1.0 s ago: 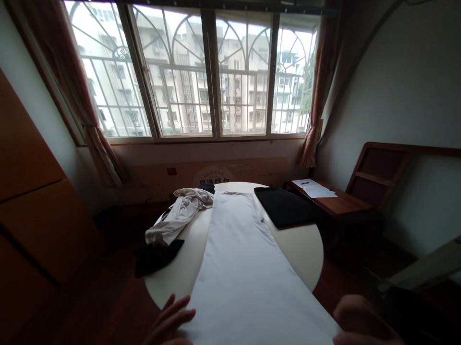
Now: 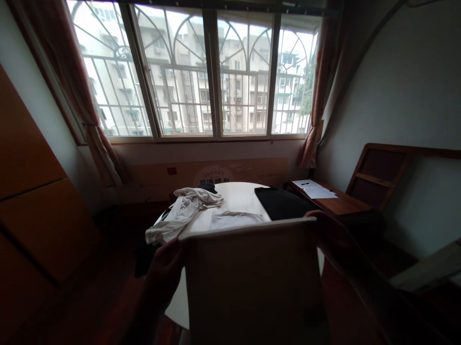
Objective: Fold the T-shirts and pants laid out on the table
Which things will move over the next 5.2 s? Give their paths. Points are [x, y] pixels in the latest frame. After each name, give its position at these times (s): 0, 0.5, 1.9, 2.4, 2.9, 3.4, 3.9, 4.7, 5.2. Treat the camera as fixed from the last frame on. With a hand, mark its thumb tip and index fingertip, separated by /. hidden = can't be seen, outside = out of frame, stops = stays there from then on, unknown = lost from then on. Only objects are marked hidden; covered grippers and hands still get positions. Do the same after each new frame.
smooth white T-shirt: [247, 266] [242, 243] [242, 248] [242, 248] [242, 248] [242, 248] [242, 252] [270, 209] [282, 164]

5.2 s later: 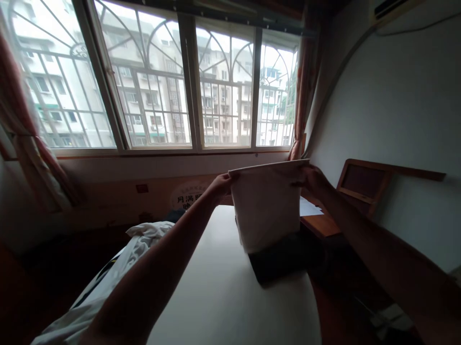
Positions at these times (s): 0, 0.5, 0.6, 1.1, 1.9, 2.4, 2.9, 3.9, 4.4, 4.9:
smooth white T-shirt: [267, 203] [272, 236] [273, 240] stops
left hand: [245, 175]/[242, 180] [260, 260]/[267, 257] [262, 268]/[270, 266] [264, 273]/[273, 273] [270, 276]/[274, 278] [271, 278]/[275, 279] [273, 280]/[275, 280] [271, 277]/[273, 267] [271, 279]/[269, 260] [276, 287]/[277, 267]
right hand: [297, 169]/[294, 167] [309, 240]/[304, 242] [313, 253]/[307, 252] [305, 237]/[296, 235] [249, 216]/[248, 210] [250, 217]/[248, 207] [247, 211]/[246, 210] [261, 233]/[257, 224] [238, 229]/[234, 222] [260, 225]/[258, 218]

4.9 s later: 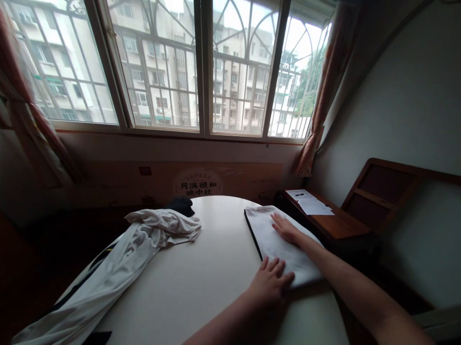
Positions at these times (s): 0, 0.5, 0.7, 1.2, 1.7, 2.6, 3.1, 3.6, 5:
left hand: [294, 299]/[294, 274] [297, 304]/[295, 281] [298, 303]/[292, 291] [296, 312]/[289, 309] [239, 317]/[244, 318] [203, 280]/[200, 285] [200, 280]/[198, 286] [200, 283]/[197, 287] [201, 284]/[199, 287]
right hand: [272, 223]/[269, 214] [292, 255]/[287, 241] [279, 255]/[273, 240] [279, 251]/[271, 243] [277, 260]/[270, 249] [222, 277]/[213, 273] [220, 277]/[212, 274] [222, 278]/[213, 274] [225, 279]/[216, 276]

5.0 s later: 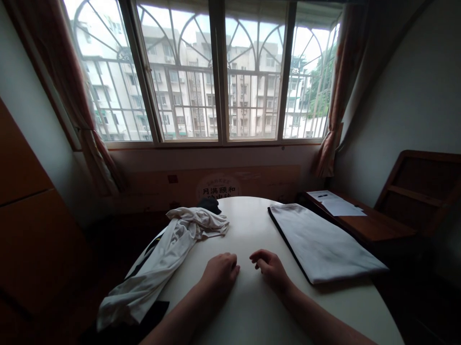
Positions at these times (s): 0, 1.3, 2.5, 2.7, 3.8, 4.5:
crumpled off-white T-shirt: [163, 256] [266, 314] [256, 303] [257, 305] [258, 309] [252, 304]
left hand: [236, 266]/[234, 269] [266, 294]/[273, 290] [186, 233]/[191, 230] [198, 238]/[202, 227] [215, 246]/[216, 245] [209, 237]/[209, 241]

